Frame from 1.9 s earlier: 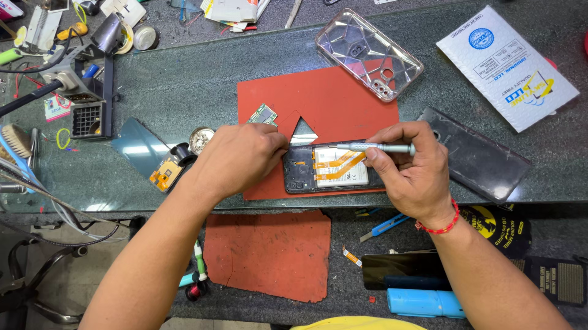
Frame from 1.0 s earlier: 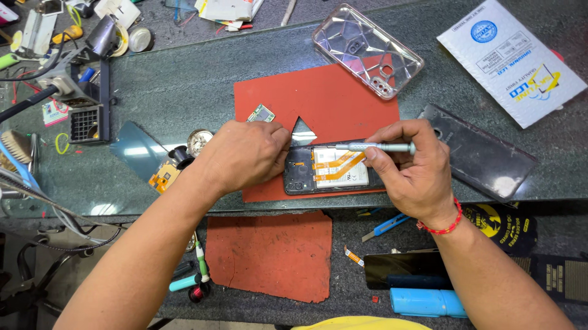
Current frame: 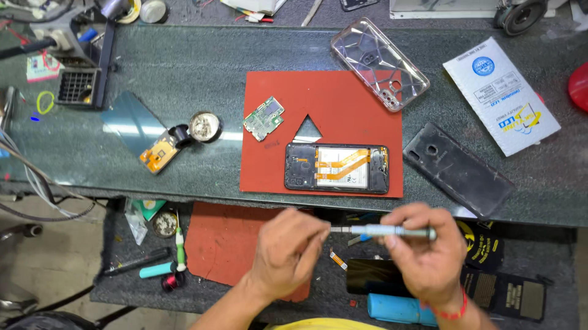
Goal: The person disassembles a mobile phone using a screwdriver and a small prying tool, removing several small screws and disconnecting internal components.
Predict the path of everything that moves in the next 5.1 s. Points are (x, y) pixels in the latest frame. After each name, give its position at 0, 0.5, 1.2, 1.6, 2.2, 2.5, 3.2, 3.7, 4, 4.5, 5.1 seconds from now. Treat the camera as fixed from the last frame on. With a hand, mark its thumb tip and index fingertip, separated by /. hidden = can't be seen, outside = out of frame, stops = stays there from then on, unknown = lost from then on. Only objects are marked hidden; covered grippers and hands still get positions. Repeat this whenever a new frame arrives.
silver precision screwdriver: (381, 230) (422, 237) (443, 166) (440, 168) (441, 155) (429, 160) (395, 129) (399, 134) (398, 136) (398, 130) (417, 138)
left hand: (323, 235)/(324, 228) (327, 265)/(323, 267) (380, 204)/(366, 155) (384, 204)/(364, 156) (384, 199)/(363, 160) (382, 200)/(361, 163) (385, 202)/(368, 159) (387, 203)/(370, 161) (389, 203)/(370, 162) (390, 202)/(371, 162) (387, 206)/(367, 167)
right hand: (391, 238)/(409, 223) (413, 246)/(461, 221) (431, 164)/(486, 160) (423, 160)/(475, 156) (422, 144)/(472, 140) (406, 148)/(451, 143) (407, 139)/(403, 135) (398, 148)/(405, 123) (423, 137)/(399, 125) (408, 140)/(402, 118) (423, 157)/(426, 141)

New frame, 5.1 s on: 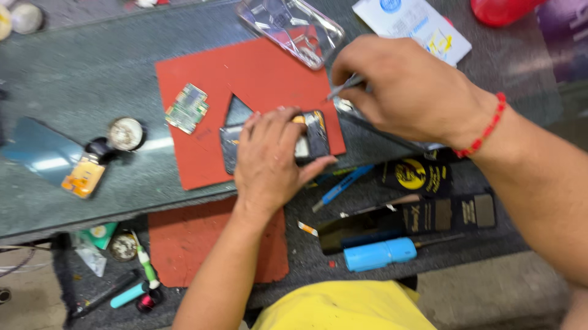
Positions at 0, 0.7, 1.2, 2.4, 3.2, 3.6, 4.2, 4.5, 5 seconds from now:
opened black smartphone with exposed battery: (275, 143) (287, 147) (289, 149) (270, 166) (294, 243) (295, 253) (335, 231) (310, 224) (312, 248)
silver precision screwdriver: (345, 86) (387, 217) (393, 211) (401, 199) stops
left hand: (330, 161)/(300, 128) (319, 111)/(313, 107) (321, 110)/(313, 105) (281, 231)/(280, 221) (282, 235)/(310, 199) (279, 224)/(318, 229) (342, 241)/(356, 200) (320, 223)/(323, 190) (312, 228)/(324, 212)
right hand: (345, 102)/(344, 85) (388, 224)/(396, 221) (391, 217)/(401, 215) (292, 198)/(287, 141) (347, 221)/(337, 205) (362, 212)/(341, 211) (362, 196)/(340, 193) (358, 197)/(341, 194) (339, 210)/(365, 196)

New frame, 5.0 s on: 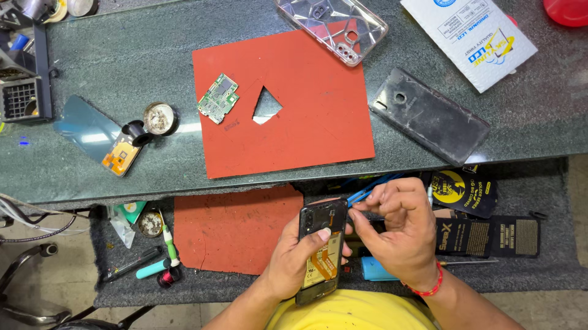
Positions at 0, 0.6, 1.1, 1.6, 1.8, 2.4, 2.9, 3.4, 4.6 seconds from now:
opened black smartphone with exposed battery: (321, 251) (284, 222) (288, 226) (281, 222) (280, 223) (300, 250) (291, 253) stops
blue electric tool with thin metal shaft: (390, 269) (403, 271) (400, 272) (546, 212) (460, 230) (419, 286) (368, 250) (362, 240) (356, 246)
left hand: (323, 231)/(337, 216) (262, 201)/(299, 179) (257, 197)/(295, 179) (252, 191)/(289, 175) (252, 191)/(290, 175) (272, 212)/(318, 204) (254, 213)/(311, 228) (253, 214)/(309, 218) (239, 214)/(314, 190)
right hand: (354, 215)/(382, 205) (407, 288)/(408, 254) (403, 292)/(400, 256) outside (509, 234)/(491, 235) (414, 311)/(399, 281) (362, 257)/(349, 230) (358, 248)/(350, 220) (352, 256)/(343, 224)

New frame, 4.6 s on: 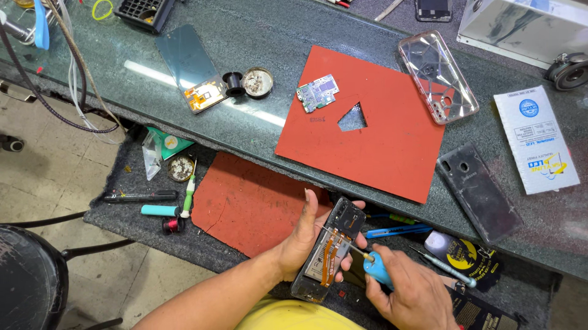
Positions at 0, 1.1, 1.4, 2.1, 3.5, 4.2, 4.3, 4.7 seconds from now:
opened black smartphone with exposed battery: (328, 251) (330, 256) (337, 256) (335, 263) (334, 252) (333, 255) stops
blue electric tool with thin metal shaft: (379, 270) (392, 256) (395, 267) (400, 260) (385, 285) (386, 286) (385, 286) (393, 282)
left hand: (302, 192)/(360, 205) (308, 197)/(364, 212) (343, 223)/(365, 209) (345, 240)/(365, 224) (335, 224)/(355, 208) (336, 226)/(356, 215) (337, 228)/(357, 215) (338, 232)/(357, 214)
right hand: (371, 277)/(376, 245) (379, 262)/(388, 234) (382, 269)/(394, 241) (389, 265)/(403, 239) (397, 284)/(373, 246) (395, 280)/(374, 248) (391, 278)/(376, 249) (387, 290)/(393, 253)

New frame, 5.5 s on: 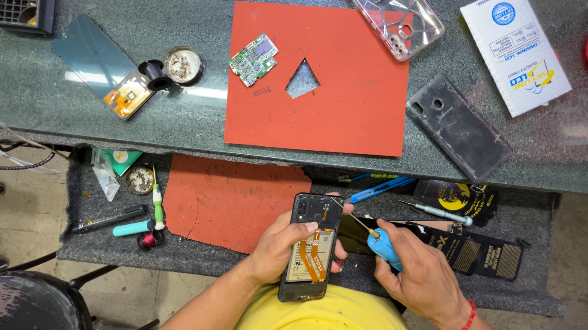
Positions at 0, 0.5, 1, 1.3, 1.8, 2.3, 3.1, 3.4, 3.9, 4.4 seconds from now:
blue electric tool with thin metal shaft: (385, 248) (371, 254) (359, 253) (359, 252) (363, 254) (368, 263) (348, 258) (348, 256) (348, 261) (367, 256)
left hand: (312, 224)/(338, 201) (315, 226)/(330, 192) (315, 223)/(323, 187) (314, 224)/(321, 186) (312, 222)/(318, 184) (314, 224)/(320, 187) (317, 230)/(317, 186) (318, 230)/(319, 189) (318, 233)/(321, 192) (318, 231)/(330, 193)
right hand: (378, 259)/(380, 219) (365, 262)/(368, 223) (353, 263)/(354, 224) (352, 263)/(348, 223) (355, 262)/(353, 227) (367, 250)/(350, 232) (341, 264)/(344, 231) (341, 263)/(346, 231) (340, 269)/(345, 235) (359, 263)/(364, 231)

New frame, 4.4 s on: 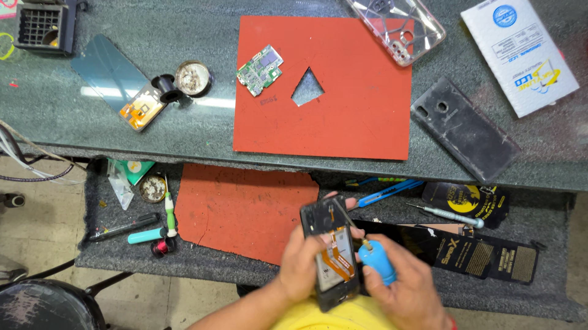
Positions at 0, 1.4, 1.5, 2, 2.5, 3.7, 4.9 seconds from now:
opened black smartphone with exposed battery: (331, 253) (318, 241) (318, 241) (317, 242) (319, 246) (318, 251) (320, 255)
blue electric tool with thin metal shaft: (377, 261) (410, 270) (410, 270) (408, 267) (409, 256) (406, 250) (411, 243)
left hand: (326, 236)/(337, 198) (330, 218)/(332, 213) (329, 217)/(331, 212) (329, 220)/(331, 215) (330, 223)/(332, 217) (329, 226)/(332, 221) (332, 230)/(335, 226)
right hand: (369, 268)/(374, 236) (409, 281)/(401, 247) (409, 280)/(402, 246) (404, 275)/(401, 243) (403, 264)/(402, 233) (399, 258)/(401, 228) (404, 251)/(406, 220)

